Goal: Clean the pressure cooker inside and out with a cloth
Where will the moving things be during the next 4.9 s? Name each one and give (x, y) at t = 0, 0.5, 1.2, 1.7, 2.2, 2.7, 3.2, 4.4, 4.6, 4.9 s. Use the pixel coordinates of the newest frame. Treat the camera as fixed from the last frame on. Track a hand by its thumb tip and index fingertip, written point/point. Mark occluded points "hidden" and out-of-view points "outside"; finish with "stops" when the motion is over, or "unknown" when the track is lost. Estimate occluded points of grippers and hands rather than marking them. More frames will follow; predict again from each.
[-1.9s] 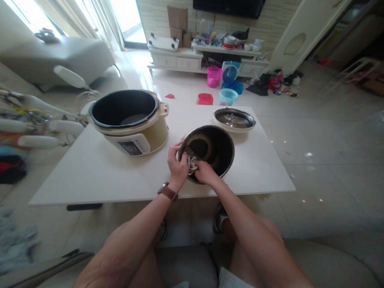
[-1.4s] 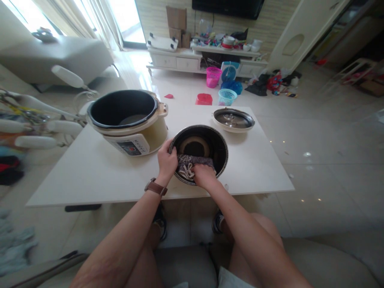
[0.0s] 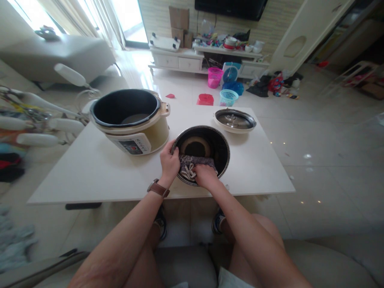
copper-colored inner pot with black lining: (201, 155) (201, 155) (201, 155) (201, 155) (202, 156) (204, 157) (204, 156) (193, 150) stops
gray-brown patterned cloth: (195, 166) (195, 166) (195, 166) (195, 166) (195, 166) (195, 150) (190, 165) (216, 145) (221, 143) (225, 143)
left hand: (177, 147)/(180, 141) (177, 148)/(180, 141) (178, 148)/(180, 141) (178, 147)/(180, 141) (179, 147)/(182, 141) (181, 149)/(185, 142) (181, 148)/(184, 143) (173, 149)/(172, 146) (172, 150)/(171, 147) (171, 151)/(169, 148)
right hand: (197, 175)/(191, 174) (197, 175)/(192, 174) (198, 175)/(192, 175) (198, 175)/(192, 174) (196, 175)/(190, 173) (205, 158)/(198, 151) (194, 171)/(185, 170) (225, 141)/(222, 138) (230, 140)/(225, 135) (236, 138)/(231, 134)

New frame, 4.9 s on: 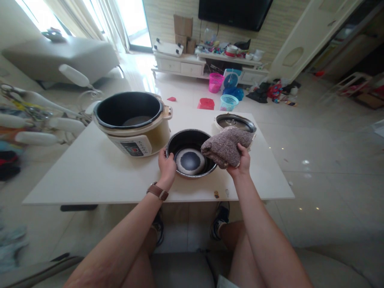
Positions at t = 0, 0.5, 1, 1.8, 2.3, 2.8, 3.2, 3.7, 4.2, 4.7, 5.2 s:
copper-colored inner pot with black lining: (192, 154) (199, 156) (197, 154) (198, 161) (200, 160) (200, 162) (199, 161) (199, 161) (199, 160) (199, 160) (197, 163)
gray-brown patterned cloth: (226, 147) (237, 146) (252, 143) (207, 140) (226, 138) (209, 141) (210, 140) (211, 139) (219, 137) (223, 138) (207, 142)
left hand: (172, 154)/(170, 151) (195, 168)/(194, 163) (195, 161)/(187, 167) (184, 148)/(175, 158) (187, 148)/(173, 160) (185, 144)/(174, 158) (184, 145)/(173, 157) stops
right hand: (237, 143)/(232, 139) (246, 144)/(243, 138) (258, 143)/(262, 142) (206, 158)/(208, 139) (223, 146)/(219, 146) (209, 158)/(207, 144) (211, 156)/(210, 140) (213, 155)/(213, 140) (221, 147)/(218, 143) (223, 146)/(219, 146) (208, 158)/(206, 144)

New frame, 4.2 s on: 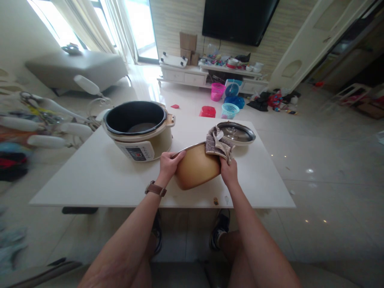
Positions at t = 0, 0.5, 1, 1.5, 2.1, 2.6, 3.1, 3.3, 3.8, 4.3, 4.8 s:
gray-brown patterned cloth: (218, 144) (222, 146) (206, 149) (222, 146) (226, 146) (222, 146) (208, 150) (211, 146) (225, 147) (217, 146) (207, 150)
right hand: (220, 154)/(218, 150) (222, 153)/(218, 153) (207, 164)/(205, 151) (223, 152)/(220, 150) (227, 152)/(224, 150) (223, 153)/(220, 152) (209, 165)/(204, 153) (215, 158)/(213, 148) (225, 152)/(222, 152) (218, 156)/(216, 152) (209, 164)/(207, 152)

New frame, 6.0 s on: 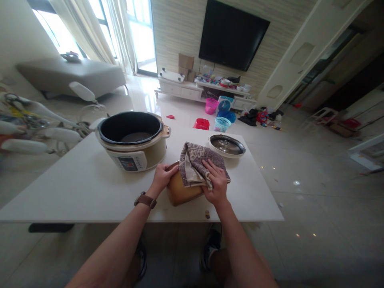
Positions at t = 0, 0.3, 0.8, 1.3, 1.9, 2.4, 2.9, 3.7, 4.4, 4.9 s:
gray-brown patterned cloth: (201, 165) (202, 160) (215, 158) (213, 159) (210, 157) (208, 158) (206, 159) (201, 158) stops
left hand: (180, 166)/(168, 176) (180, 167)/(168, 177) (176, 167)/(165, 176) (181, 165)/(168, 174) (181, 165)/(168, 175) (179, 165)/(167, 174) (178, 166)/(167, 174) (171, 168)/(164, 177) stops
right hand: (200, 181)/(198, 169) (205, 173)/(204, 162) (215, 166)/(212, 164) (214, 167)/(212, 163) (211, 168)/(211, 161) (210, 169)/(210, 162) (208, 170)/(209, 163) (203, 170)/(205, 159) stops

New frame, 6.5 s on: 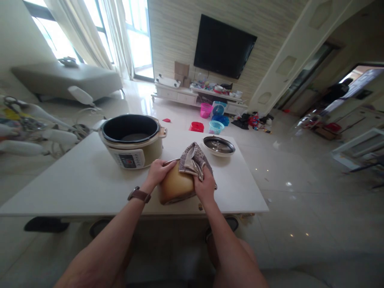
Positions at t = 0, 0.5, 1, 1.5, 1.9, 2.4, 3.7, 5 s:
gray-brown patterned cloth: (196, 162) (198, 160) (194, 163) (196, 161) (192, 165) (201, 160) (206, 161) (208, 161)
right hand: (195, 173)/(197, 161) (200, 169)/(201, 162) (195, 176)/(196, 163) (200, 171)/(201, 161) (191, 180)/(190, 167) (203, 169)/(201, 164) (206, 168)/(203, 166) (209, 166)/(206, 165)

